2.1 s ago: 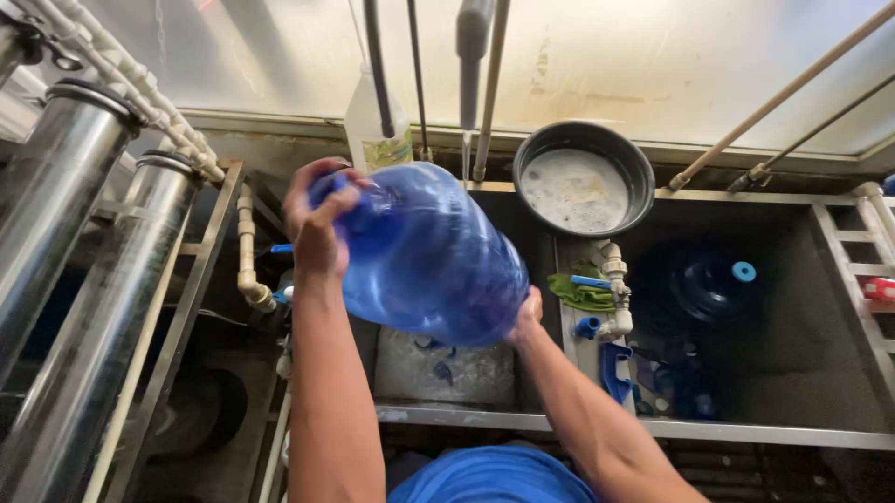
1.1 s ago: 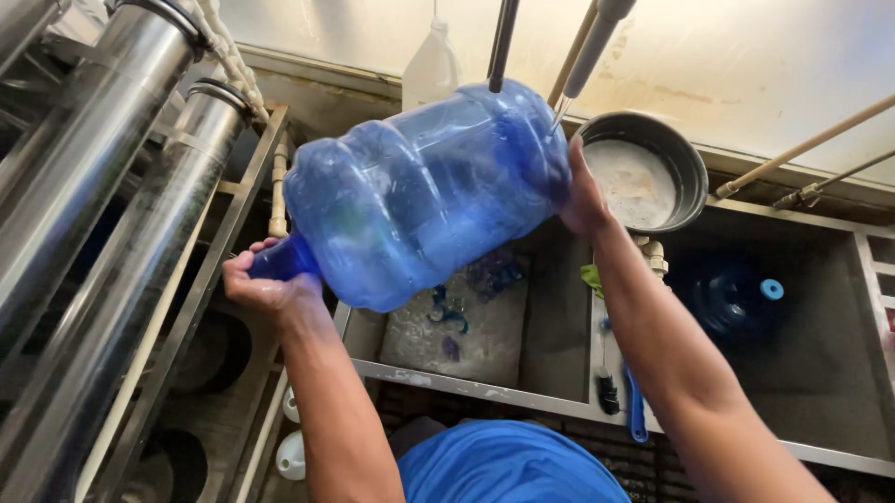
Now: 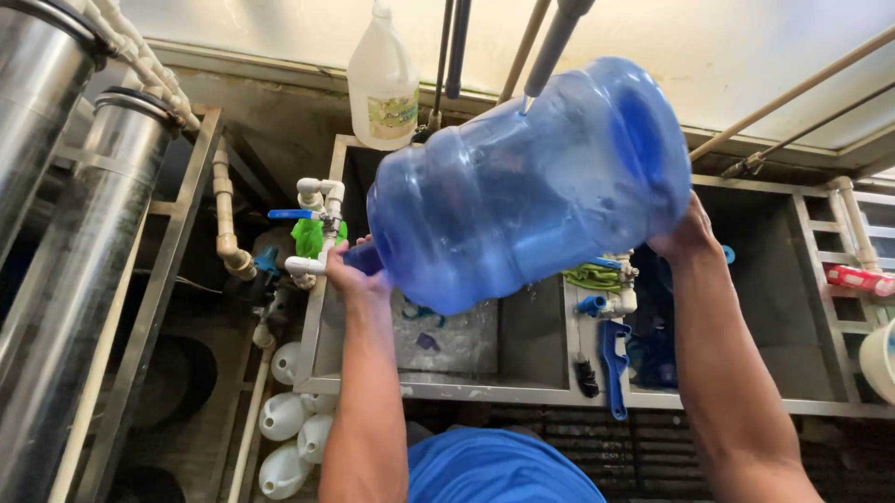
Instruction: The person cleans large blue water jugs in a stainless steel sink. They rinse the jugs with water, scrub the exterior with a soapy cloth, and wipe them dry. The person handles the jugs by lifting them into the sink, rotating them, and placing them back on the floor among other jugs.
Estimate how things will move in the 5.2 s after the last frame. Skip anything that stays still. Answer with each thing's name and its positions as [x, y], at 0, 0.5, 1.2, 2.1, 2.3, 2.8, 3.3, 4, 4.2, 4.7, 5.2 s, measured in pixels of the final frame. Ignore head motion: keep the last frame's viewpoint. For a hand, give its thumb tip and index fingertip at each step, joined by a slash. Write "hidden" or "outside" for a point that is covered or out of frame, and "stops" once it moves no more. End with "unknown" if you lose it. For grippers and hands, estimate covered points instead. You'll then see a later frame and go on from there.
light blue water jug: [524, 193] [530, 226] [469, 302] [468, 234] [468, 246] [474, 264] [467, 271] [448, 244] [462, 267] [455, 277] [451, 277]
left hand: [344, 240]/[355, 244] [395, 231]/[420, 243] [424, 288]/[449, 302] [366, 213]/[352, 214] [367, 219]/[351, 216] [371, 210]/[353, 213] [369, 209]/[351, 213] [362, 212]/[343, 219] stops
right hand: [659, 173]/[633, 153] [644, 224]/[623, 217] [496, 297]/[509, 274] [466, 232]/[485, 219] [433, 267]/[443, 237] [437, 268]/[455, 261] [435, 290]/[447, 265] [457, 272]/[464, 251] [435, 293]/[442, 265] [432, 286]/[437, 259] [438, 275]/[448, 250]

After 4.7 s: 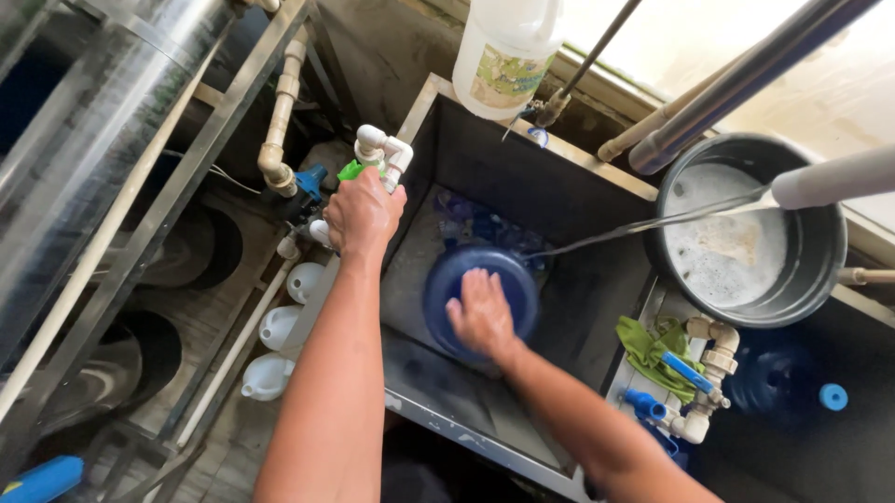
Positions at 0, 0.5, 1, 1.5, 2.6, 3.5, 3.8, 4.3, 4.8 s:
light blue water jug: [481, 300] [477, 297] [475, 297] [484, 300] [481, 300] [503, 272] [480, 259] [491, 248] [486, 240]
left hand: [402, 188]/[376, 189] [400, 189]/[375, 189] [399, 188]/[374, 188] [399, 192]/[376, 191] [399, 192]/[375, 192] [395, 185]/[370, 176] [405, 174]/[386, 159] [416, 171]/[378, 160] [422, 141]/[392, 141]
right hand: [451, 301]/[469, 270] [463, 289]/[486, 263] [460, 286]/[483, 262] [449, 283]/[480, 256] [440, 312]/[466, 283] [466, 292]/[485, 273] [491, 286]/[497, 262] [504, 250]/[517, 235] [483, 262]/[499, 241]

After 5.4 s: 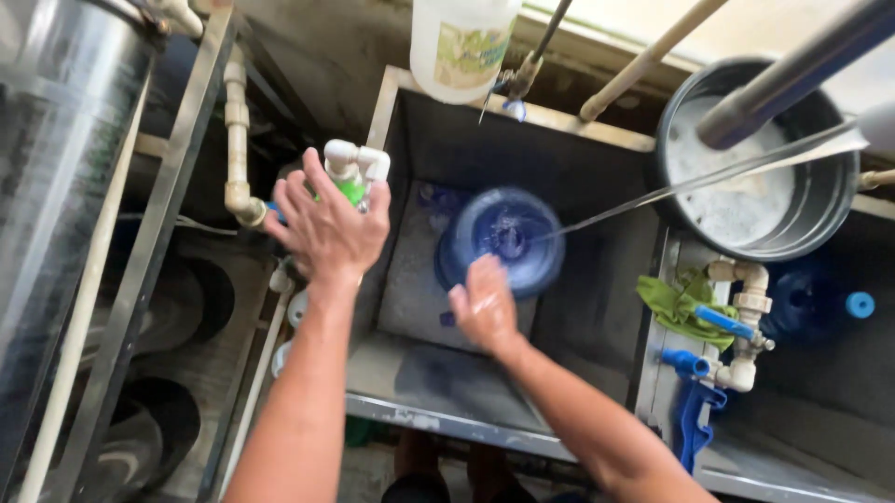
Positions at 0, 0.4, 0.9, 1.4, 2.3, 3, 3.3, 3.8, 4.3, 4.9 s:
light blue water jug: [501, 245] [501, 245] [516, 237] [515, 250] outside outside outside hidden hidden hidden
left hand: [376, 186]/[308, 151] [372, 172]/[300, 143] [398, 197]/[331, 174] [349, 125]/[295, 84] [519, 410]/[473, 333] [408, 292]/[425, 290] [435, 279]/[452, 276] [483, 308]/[497, 298] [715, 335]/[724, 314] outside
right hand: [455, 292]/[478, 259] [496, 270]/[521, 243] [473, 266]/[494, 243] [486, 230]/[505, 201] [642, 466]/[670, 395] outside outside unknown

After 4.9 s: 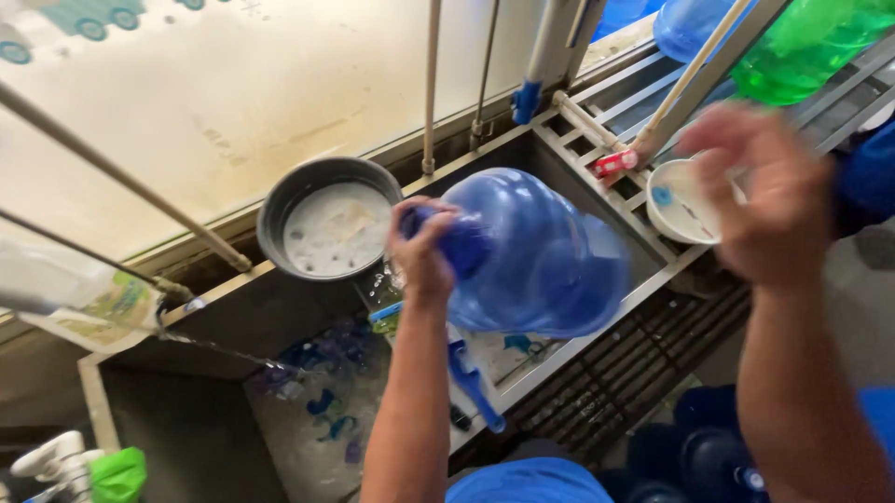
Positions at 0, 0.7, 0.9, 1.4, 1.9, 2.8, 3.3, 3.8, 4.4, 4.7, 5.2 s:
light blue water jug: [524, 254] [652, 64] outside outside [677, 9] [644, 65] stops
darker blue water jug: [499, 222] [499, 222] [499, 222] [499, 222] [499, 222] [517, 251] [548, 253] [485, 362] [271, 442] [297, 406] [302, 385]
light blue jug cap: [508, 199] [508, 199] [508, 199] [508, 199] [514, 213] [528, 244] [557, 214] hidden hidden hidden hidden
left hand: [445, 215]/[427, 202] [638, 108]/[614, 46] [627, 117]/[601, 62] [623, 122]/[605, 81] [579, 173]/[563, 151] [523, 269]/[514, 263] [532, 259]/[511, 231] [454, 399]/[345, 215] [158, 372]/[104, 321] [167, 326]/[109, 312] [171, 306]/[87, 324]
right hand: [697, 151]/[702, 129] [614, 83]/[637, 50] outside outside outside [527, 254]/[522, 236] [550, 227]/[551, 205] unknown

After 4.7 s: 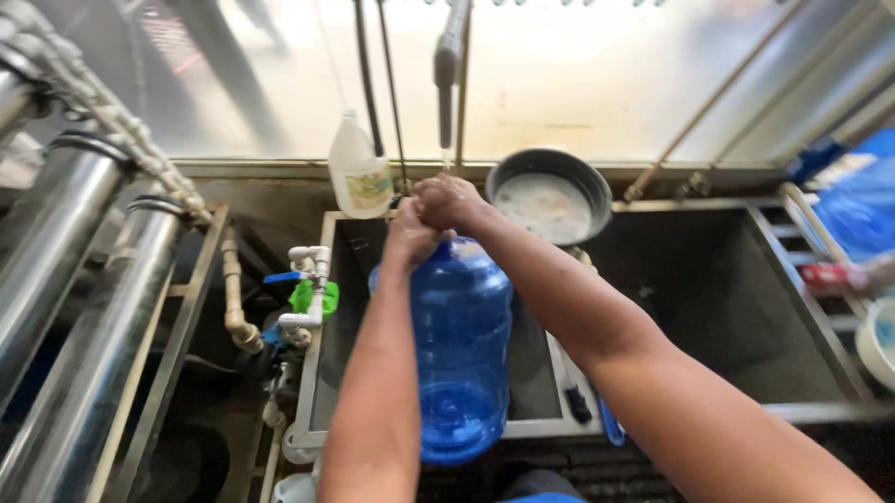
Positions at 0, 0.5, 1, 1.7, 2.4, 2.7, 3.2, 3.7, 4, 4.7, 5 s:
darker blue water jug: [450, 347] [456, 327] [455, 325] [467, 331] [464, 330] [460, 349] [463, 331] [419, 280] [404, 275] [399, 254] [413, 283]
light blue jug cap: hidden hidden hidden [669, 324] outside outside outside outside hidden hidden hidden
left hand: [452, 233]/[424, 207] [460, 223]/[400, 208] [460, 218]/[412, 196] [467, 226]/[445, 202] [469, 228]/[449, 211] [462, 237]/[444, 230] [466, 222]/[454, 216] [409, 209]/[385, 199] [377, 232]/[358, 215] [310, 221]/[292, 195] [339, 218]/[326, 200]
right hand: [417, 201]/[421, 201] [413, 209]/[418, 209] [419, 190]/[427, 194] [653, 314]/[640, 318] [835, 407]/[821, 402] [606, 384]/[601, 383] [569, 406]/[581, 386] [430, 289]/[444, 251] [397, 201]/[393, 188] [509, 290]/[489, 285] [503, 299]/[489, 296]

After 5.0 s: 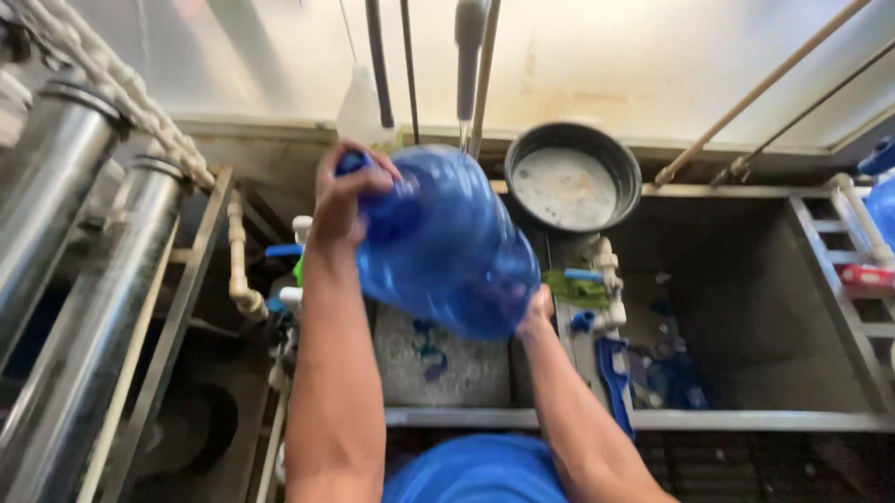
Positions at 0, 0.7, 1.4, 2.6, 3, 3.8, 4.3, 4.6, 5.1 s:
darker blue water jug: [445, 245] [456, 251] [433, 245] [459, 327] [463, 294] [430, 268] [436, 289] [429, 272] [437, 289]
left hand: [379, 172]/[365, 151] [380, 161]/[366, 152] [342, 179]/[320, 158] [414, 327]/[440, 343] [410, 273]/[411, 266] [341, 244]/[312, 242] [333, 248]/[324, 251] stops
right hand: [532, 268]/[517, 264] [541, 289]/[521, 278] [533, 273]/[511, 265] [483, 319]/[491, 296] [475, 307]/[490, 288] [433, 289]/[441, 271] [415, 315]/[416, 300] [423, 309]/[429, 288] [414, 316]/[413, 295]

